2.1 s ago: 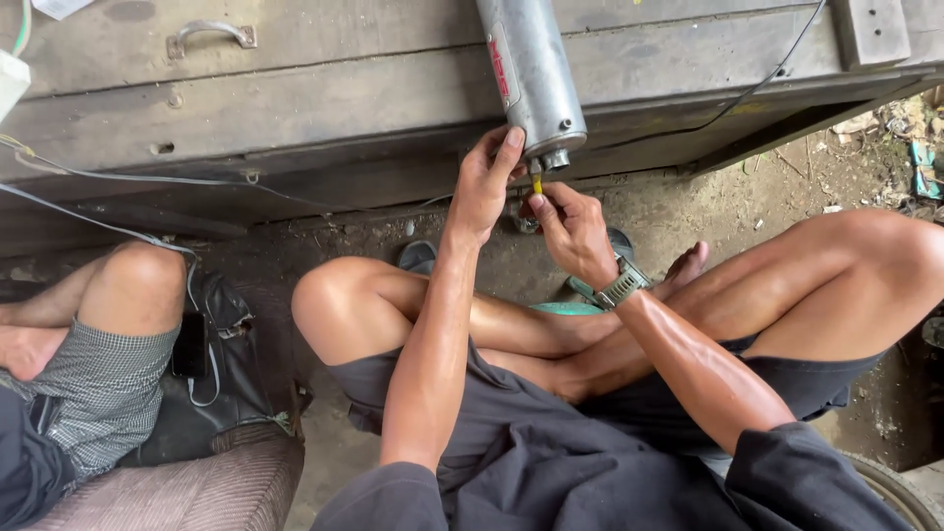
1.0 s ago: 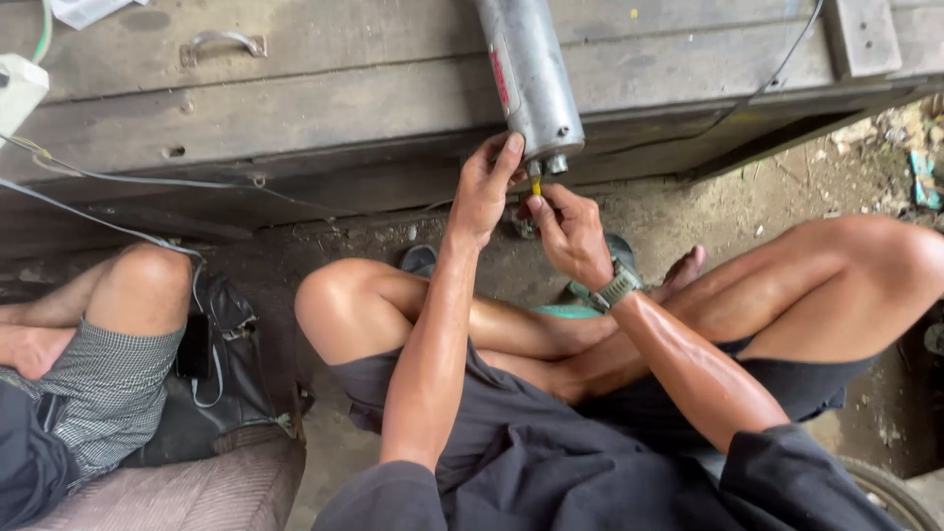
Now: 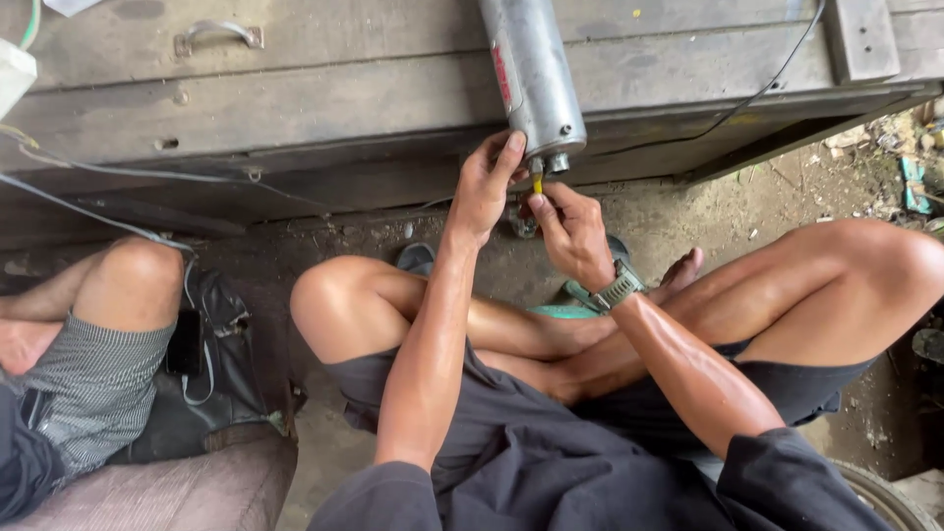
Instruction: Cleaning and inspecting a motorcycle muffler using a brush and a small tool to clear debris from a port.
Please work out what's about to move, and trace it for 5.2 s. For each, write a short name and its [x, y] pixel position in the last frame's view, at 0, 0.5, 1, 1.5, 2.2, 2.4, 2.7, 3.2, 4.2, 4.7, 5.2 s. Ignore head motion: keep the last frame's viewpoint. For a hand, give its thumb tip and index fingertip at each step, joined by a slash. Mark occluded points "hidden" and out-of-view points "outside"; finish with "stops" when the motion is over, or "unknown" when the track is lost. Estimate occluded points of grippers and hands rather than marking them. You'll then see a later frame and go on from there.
small yellow-handled brush: [538, 189] [560, 197] [587, 190] [614, 153] [647, 158] [611, 154] [616, 157] [639, 154] [619, 167] [625, 165] [610, 159]
left hand: [520, 139]/[523, 136] [514, 136]/[519, 128] [503, 129]/[505, 122] [517, 134]/[515, 123] stops
right hand: [539, 195]/[526, 203] [562, 203]/[561, 205] [590, 194]/[594, 192] [578, 150]/[597, 150] [601, 148]/[617, 156] [568, 151]/[587, 158] [574, 151]/[592, 159] [593, 143]/[604, 153] [580, 151]/[593, 160] [586, 151]/[598, 160] [572, 152]/[585, 161]

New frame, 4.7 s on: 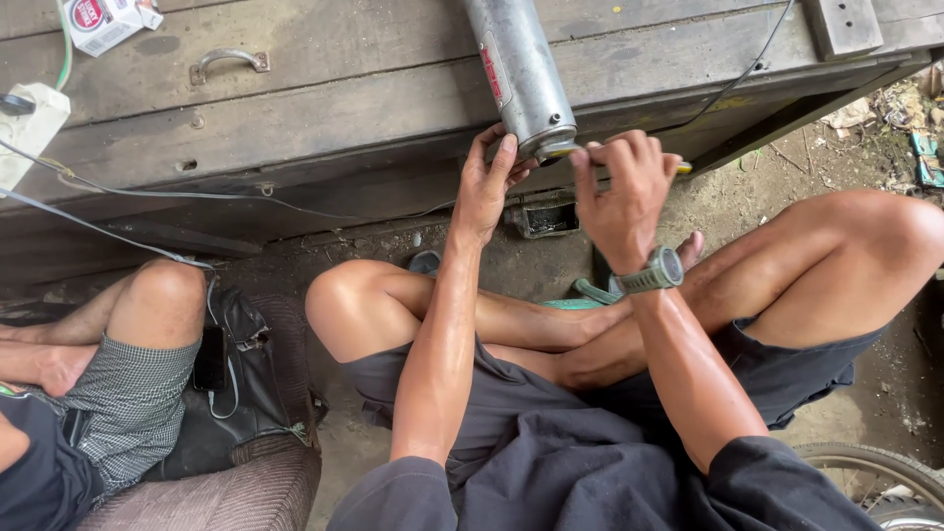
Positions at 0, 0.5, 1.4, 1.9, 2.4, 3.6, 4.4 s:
small yellow-handled brush: [612, 158] [598, 153] [610, 156] [599, 157] [598, 163] [590, 153] [575, 180]
right hand: [574, 147]/[586, 155] [561, 150]/[575, 157] [582, 147]/[592, 157] [573, 151]/[583, 161] [584, 155]/[593, 167] [564, 150]/[577, 154] [544, 172]/[554, 177]

